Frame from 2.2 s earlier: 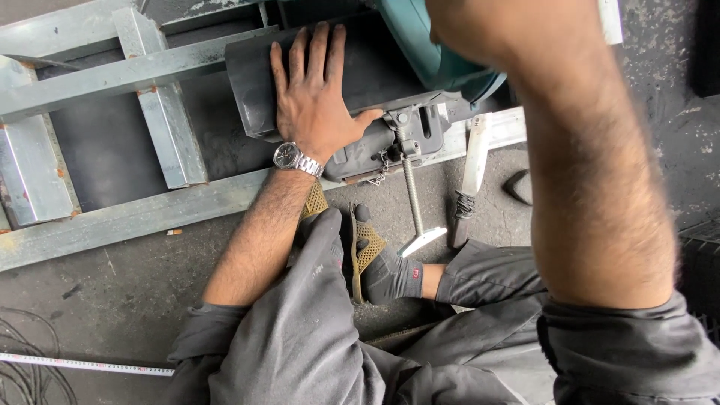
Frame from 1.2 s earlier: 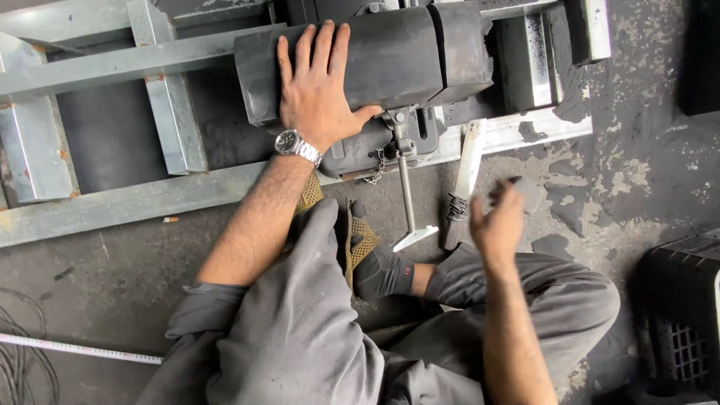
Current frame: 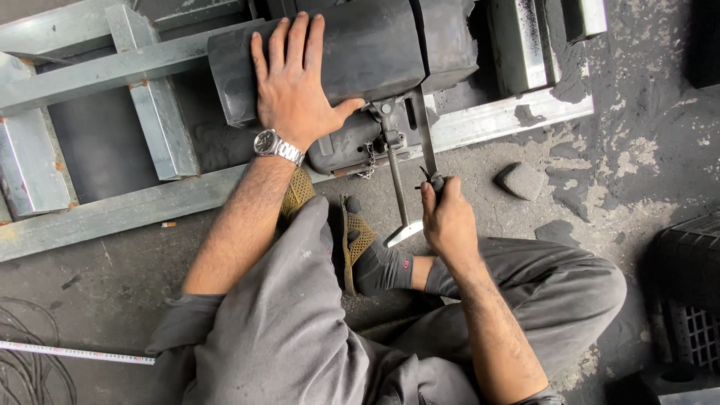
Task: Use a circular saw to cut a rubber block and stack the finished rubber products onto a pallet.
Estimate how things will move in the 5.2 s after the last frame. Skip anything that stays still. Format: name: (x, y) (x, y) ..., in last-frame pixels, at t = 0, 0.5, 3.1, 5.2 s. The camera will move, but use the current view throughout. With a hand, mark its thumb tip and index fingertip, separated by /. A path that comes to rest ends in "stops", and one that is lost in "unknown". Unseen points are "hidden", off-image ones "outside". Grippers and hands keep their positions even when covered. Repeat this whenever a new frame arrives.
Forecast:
knife with wrapped handle: (429, 152) (421, 112) (462, 173) (462, 173)
small rubber offcut: (448, 40) (461, 44) (481, 221) hidden
right hand: (427, 186)/(444, 191) (416, 127)/(436, 134) (475, 219)/(495, 205) (576, 259)/(568, 251)

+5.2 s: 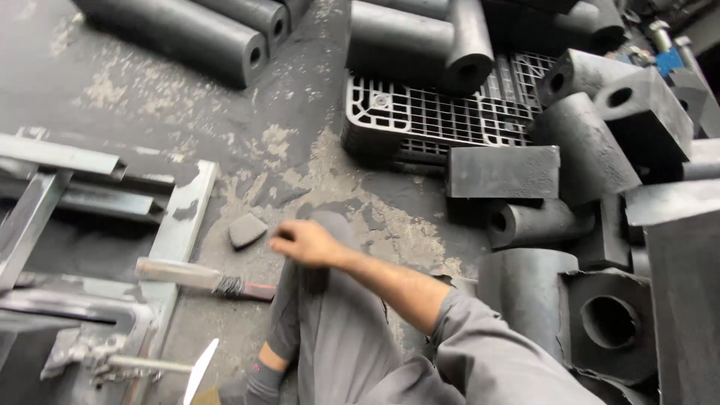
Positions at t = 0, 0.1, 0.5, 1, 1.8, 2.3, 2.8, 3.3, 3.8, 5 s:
black rubber block: (25, 360) (25, 360) (25, 360) (25, 360) (25, 360) (25, 360) (25, 360) (25, 360) (25, 360) outside
metal vise screw with T-handle: (191, 369) (191, 369) (181, 382) (187, 384) (191, 375) (182, 395) (209, 358) (204, 358) (183, 383) (150, 361)
right hand: (272, 244)/(276, 240) (236, 310)/(241, 300) (196, 365)/(216, 358) (209, 346)/(232, 370) (226, 353)/(198, 332) (199, 376)/(201, 357) (212, 373)/(203, 384) (209, 375)/(213, 365) (184, 376)/(172, 356) (147, 366)/(164, 370)

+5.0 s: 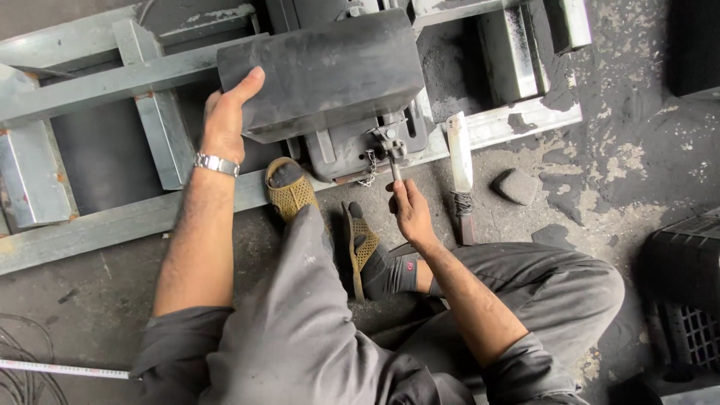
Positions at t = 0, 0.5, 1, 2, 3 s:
black rubber block: (321, 74) (279, 140) (259, 188) outside outside
metal vise screw with T-handle: (398, 180) (421, 248) stops
left hand: (261, 76)/(255, 78) (220, 172)/(219, 160) (181, 201)/(177, 191) outside outside/(447, 340)
right hand: (398, 182)/(390, 192) (375, 117)/(394, 91) (326, 129)/(358, 134) outside outside

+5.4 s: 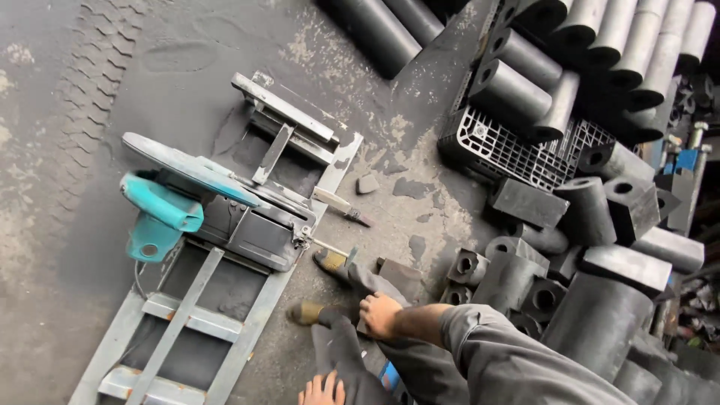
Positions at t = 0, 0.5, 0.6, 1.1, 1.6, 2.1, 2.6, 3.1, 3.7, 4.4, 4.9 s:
left hand: (342, 374)/(333, 362) (310, 373)/(310, 378) (297, 381)/(299, 389) (313, 299)/(315, 303) (396, 203)/(392, 210) (394, 138)/(388, 152) outside/(443, 3) outside/(439, 11) outside outside outside
right hand: (367, 332)/(369, 320) (423, 296)/(430, 292) (445, 290)/(448, 291) (496, 280)/(490, 287) (559, 205)/(548, 216) (545, 225)/(537, 234) (611, 71)/(594, 83) outside/(592, 10) outside outside outside

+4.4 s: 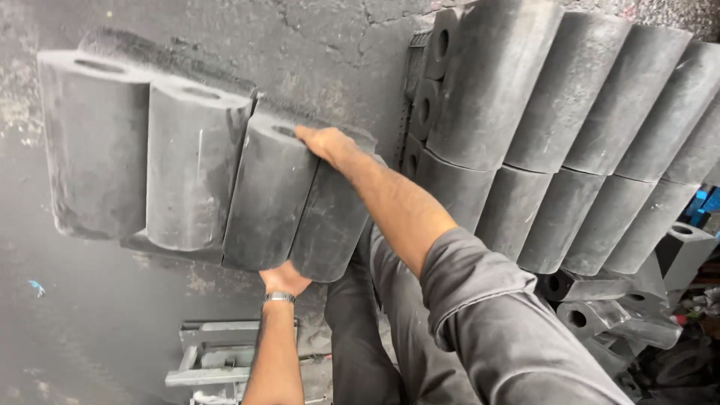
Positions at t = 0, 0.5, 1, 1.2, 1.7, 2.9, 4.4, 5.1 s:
pair of D-shaped rubber blocks: (298, 202) (342, 207) (611, 147) outside outside (711, 91) stops
pair of D-shaped rubber blocks: (146, 155) (146, 155) (146, 155) (146, 155) (146, 155) (141, 155) (215, 233) (570, 91)
left hand: (259, 240)/(298, 225) (276, 249)/(304, 232) (505, 150)/(478, 164) (614, 115)/(558, 142) (638, 72)/(599, 105) (123, 243)/(184, 228) (173, 288)/(199, 266) (458, 69)/(459, 113)
right hand: (294, 130)/(313, 137) (410, 152)/(401, 146) (719, 135)/(668, 141) outside outside (148, 91)/(171, 68) (248, 164)/(260, 165) outside/(712, 146)

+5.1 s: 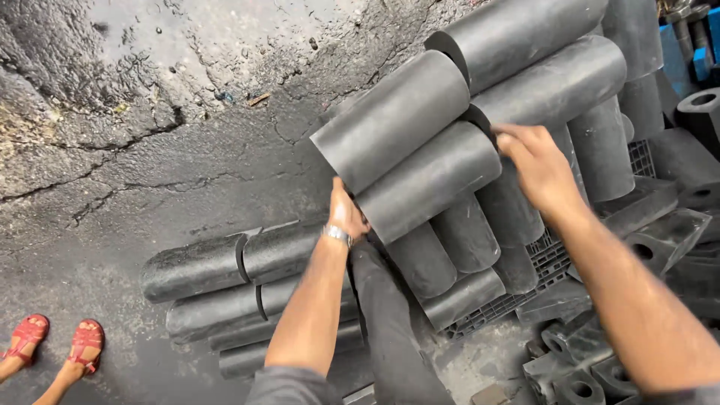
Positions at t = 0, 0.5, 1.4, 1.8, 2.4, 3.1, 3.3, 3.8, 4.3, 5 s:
D-shaped rubber block: (281, 250) (281, 250) (281, 250) (281, 250) (281, 250) (290, 230) (287, 233) (285, 250) (494, 211) (543, 142)
left hand: (333, 178)/(365, 189) (295, 141)/(297, 149) (416, 89)/(400, 72) (420, 87)/(402, 61) (366, 248)/(374, 237) (326, 254)/(339, 227) (314, 268)/(326, 234) (340, 348)/(357, 320) (608, 219)/(593, 186) (615, 139)/(633, 124)
right hand: (501, 149)/(492, 145) (443, 173)/(457, 195) (445, 160)/(468, 186) (452, 152)/(475, 189) (321, 268)/(317, 268) (218, 279)/(211, 278) (252, 277)/(246, 275) (276, 310)/(282, 287) (466, 264)/(446, 247) (522, 188)/(495, 174)

